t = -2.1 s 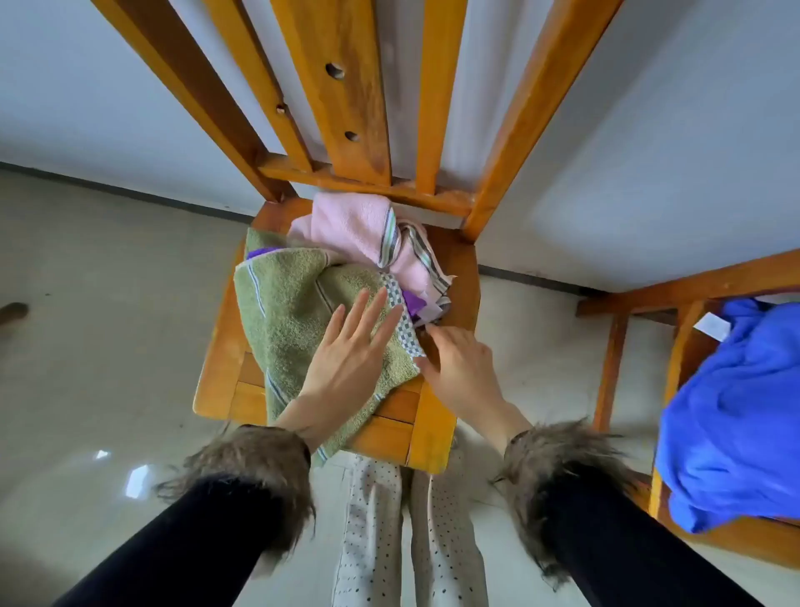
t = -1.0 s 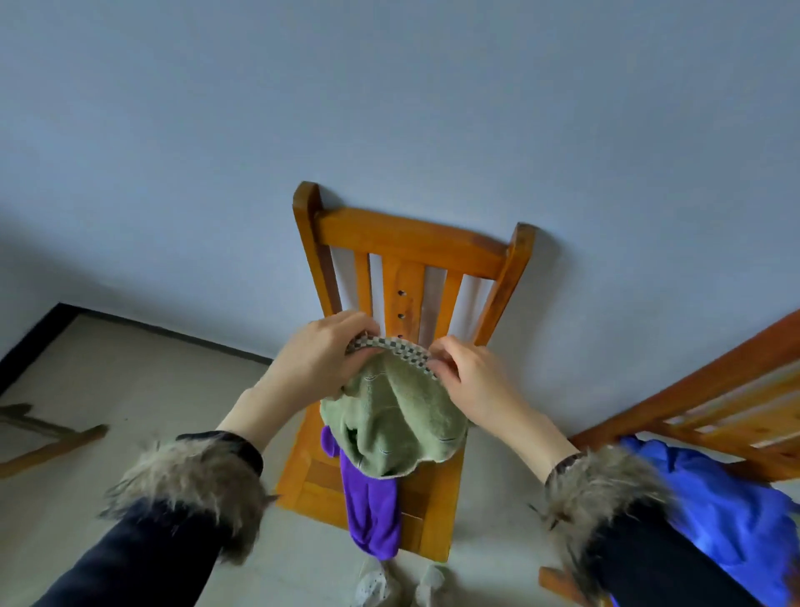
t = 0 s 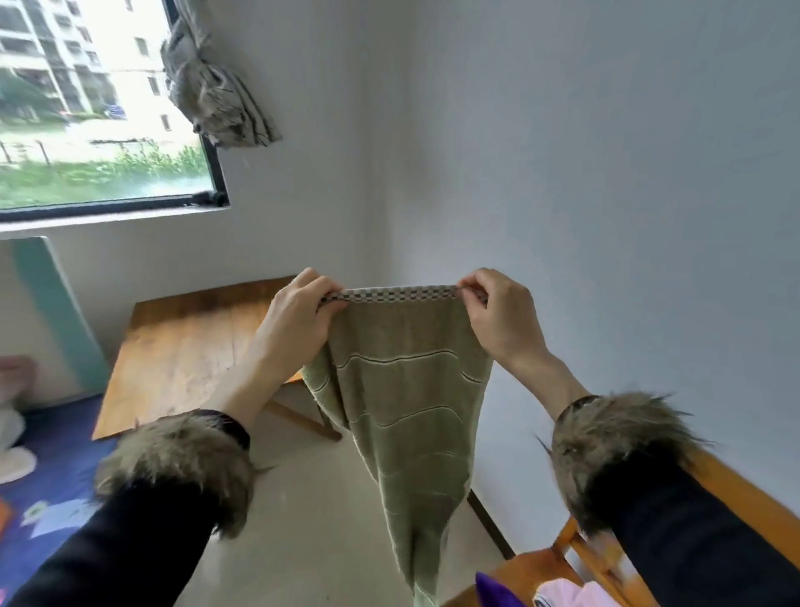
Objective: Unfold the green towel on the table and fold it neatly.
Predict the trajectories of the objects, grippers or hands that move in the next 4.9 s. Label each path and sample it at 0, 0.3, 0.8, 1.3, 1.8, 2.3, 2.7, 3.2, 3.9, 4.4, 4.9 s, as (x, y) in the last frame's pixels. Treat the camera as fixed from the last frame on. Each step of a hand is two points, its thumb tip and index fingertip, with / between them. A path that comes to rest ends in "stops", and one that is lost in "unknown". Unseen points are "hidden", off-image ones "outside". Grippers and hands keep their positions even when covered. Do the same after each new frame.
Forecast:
green striped towel: (406, 413) (274, 369) (209, 314) (208, 268) (211, 307) (221, 337) (221, 341) (229, 342) (220, 337) (205, 333) (214, 339)
left hand: (339, 297)/(342, 294) (212, 263)/(211, 260) (153, 228)/(155, 228) (156, 196)/(159, 196) (173, 255)/(177, 257) (215, 331)/(213, 323) (211, 341)/(205, 334) (201, 349)/(193, 350) (192, 332)/(186, 326) (159, 344)/(150, 337) (239, 347)/(236, 331)
right hand: (464, 288)/(456, 290) (321, 243)/(318, 245) (241, 206)/(239, 207) (222, 177)/(222, 178) (225, 238)/(224, 242) (247, 324)/(251, 322) (250, 333)/(256, 329) (242, 321)/(248, 312) (221, 332)/(235, 320) (204, 324)/(210, 318) (266, 318)/(273, 313)

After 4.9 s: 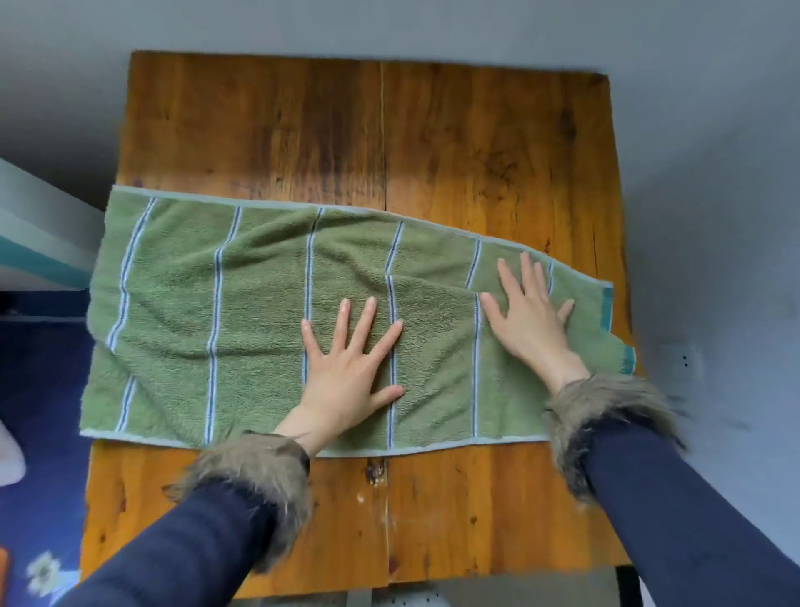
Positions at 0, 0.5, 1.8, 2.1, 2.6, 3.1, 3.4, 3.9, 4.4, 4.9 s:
green striped towel: (344, 325) (367, 322) (416, 319) (428, 321) (410, 322) (407, 315) (374, 320) (287, 345) (255, 333) (309, 356)
left hand: (405, 384)/(400, 315) (458, 375)/(457, 315) (548, 403)/(543, 341) (528, 380)/(531, 350) (582, 361)/(557, 349) (569, 365)/(563, 373) (524, 360)/(525, 366) (305, 370)/(301, 376) (184, 390)/(191, 395) (221, 345)/(222, 352)
right hand: (484, 290)/(501, 256) (517, 311)/(543, 266) (633, 377)/(638, 371) (628, 373)/(619, 366) (614, 362)/(587, 360) (640, 212)/(627, 231) (594, 199)/(590, 201) (348, 213)/(351, 221) (270, 269)/(280, 264) (368, 337)/(389, 306)

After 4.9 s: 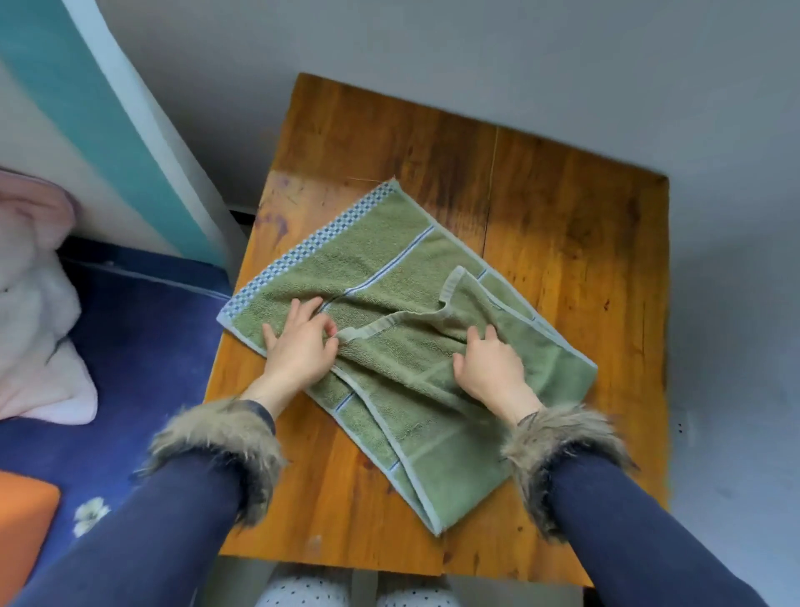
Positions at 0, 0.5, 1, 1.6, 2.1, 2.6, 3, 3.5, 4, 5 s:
green striped towel: (406, 357) (437, 399) (452, 401) (456, 380) (445, 374) (465, 366) (524, 317) (707, 265) (576, 302) (531, 418)
left hand: (336, 332)/(335, 338) (382, 326)/(378, 322) (392, 354)/(384, 360) (340, 255)/(335, 265) (335, 267)/(332, 265) (337, 245)/(335, 246) (343, 152)/(345, 165) outside (306, 42)/(330, 21) (380, 193)/(392, 197)
right hand: (459, 350)/(476, 328) (534, 359)/(535, 349) (521, 367)/(524, 366) (546, 249)/(544, 250) (507, 249)/(507, 250) (568, 240)/(572, 243) (751, 235)/(747, 240) outside outside (749, 296)/(754, 302)

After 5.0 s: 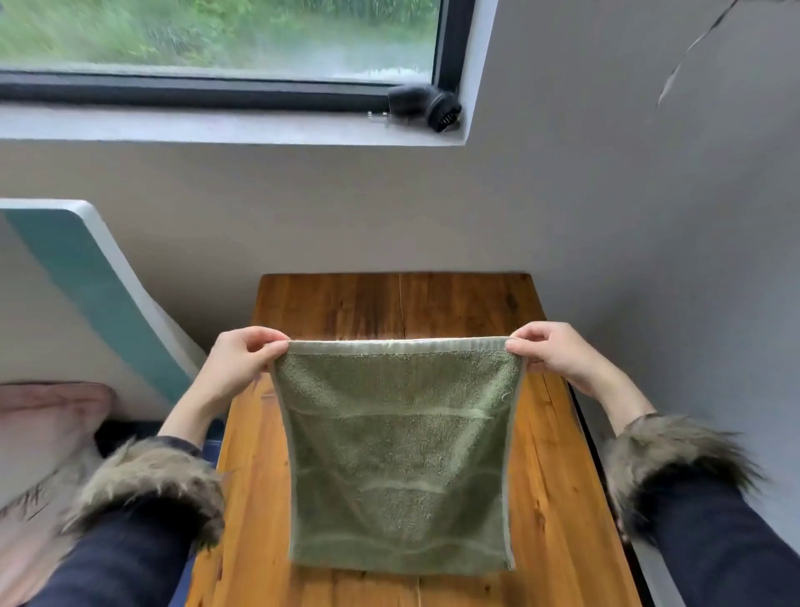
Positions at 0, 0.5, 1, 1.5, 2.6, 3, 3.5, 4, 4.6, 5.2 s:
green striped towel: (400, 451) (395, 422) (394, 425) (393, 415) (394, 418) (395, 448) (394, 416) (393, 395) stops
left hand: (287, 343)/(293, 343) (324, 319)/(325, 318) (374, 370)/(374, 350) (347, 420)/(344, 393) (304, 510)/(297, 527) (292, 548)/(292, 550) (296, 435)/(298, 429) (310, 355)/(313, 357) (311, 349)/(296, 343) (341, 402)/(337, 378)
right hand: (505, 346)/(506, 348) (464, 328)/(465, 328) (412, 366)/(415, 342) (437, 419)/(441, 391) (485, 510)/(491, 511) (497, 552)/(500, 551) (497, 435)/(489, 428) (474, 357)/(474, 358) (468, 345)/(478, 344) (449, 385)/(456, 363)

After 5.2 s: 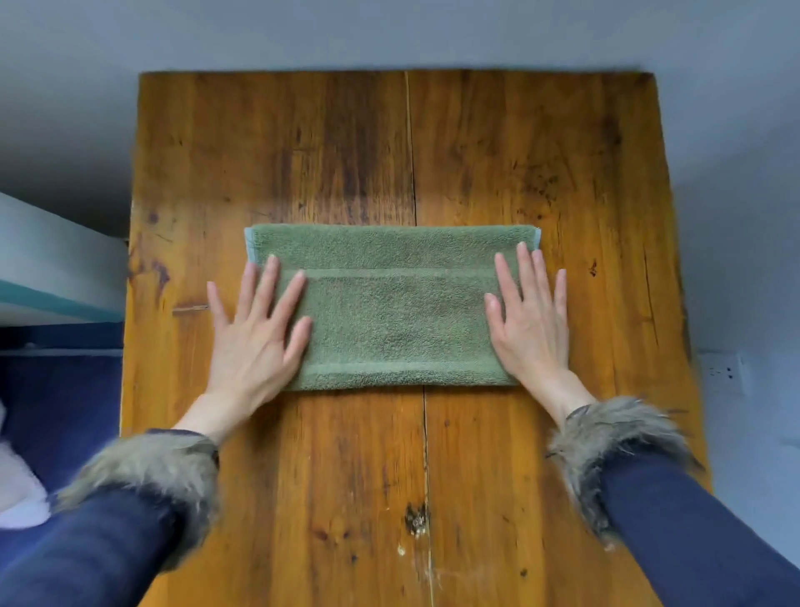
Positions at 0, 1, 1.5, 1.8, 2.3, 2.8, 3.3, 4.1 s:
green striped towel: (394, 307) (403, 305) (398, 306) (421, 303) (472, 300) stops
left hand: (309, 320)/(300, 276) (277, 303)/(248, 308) (269, 312)/(277, 296) (345, 277)/(341, 246) (520, 288)/(510, 255) (534, 293)/(527, 272) (481, 326)/(470, 278) (468, 284)/(458, 237)
right hand: (491, 293)/(504, 251) (373, 323)/(387, 278) (372, 321)/(387, 276) (460, 309)/(456, 283) (550, 350)/(536, 335) (566, 328)/(539, 343) (532, 323)/(531, 316) (498, 276)/(509, 230)

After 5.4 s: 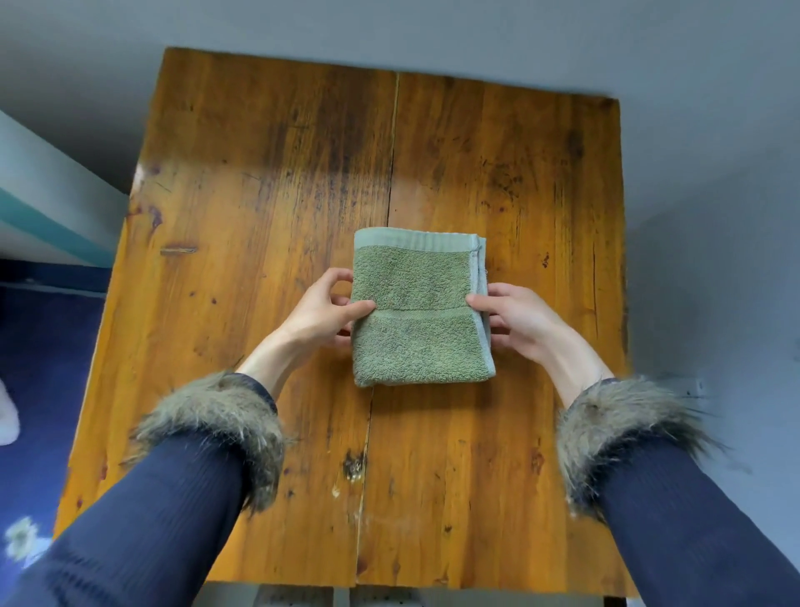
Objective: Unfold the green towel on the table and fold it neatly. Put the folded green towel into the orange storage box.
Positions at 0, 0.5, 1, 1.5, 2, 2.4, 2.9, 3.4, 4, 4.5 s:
green striped towel: (420, 307) (189, 426) outside outside outside outside outside stops
left hand: (373, 301)/(364, 280) (122, 433)/(96, 395) outside outside outside outside outside outside outside unknown
right hand: (465, 299)/(462, 294) (266, 363)/(268, 349) outside outside outside outside outside outside outside outside

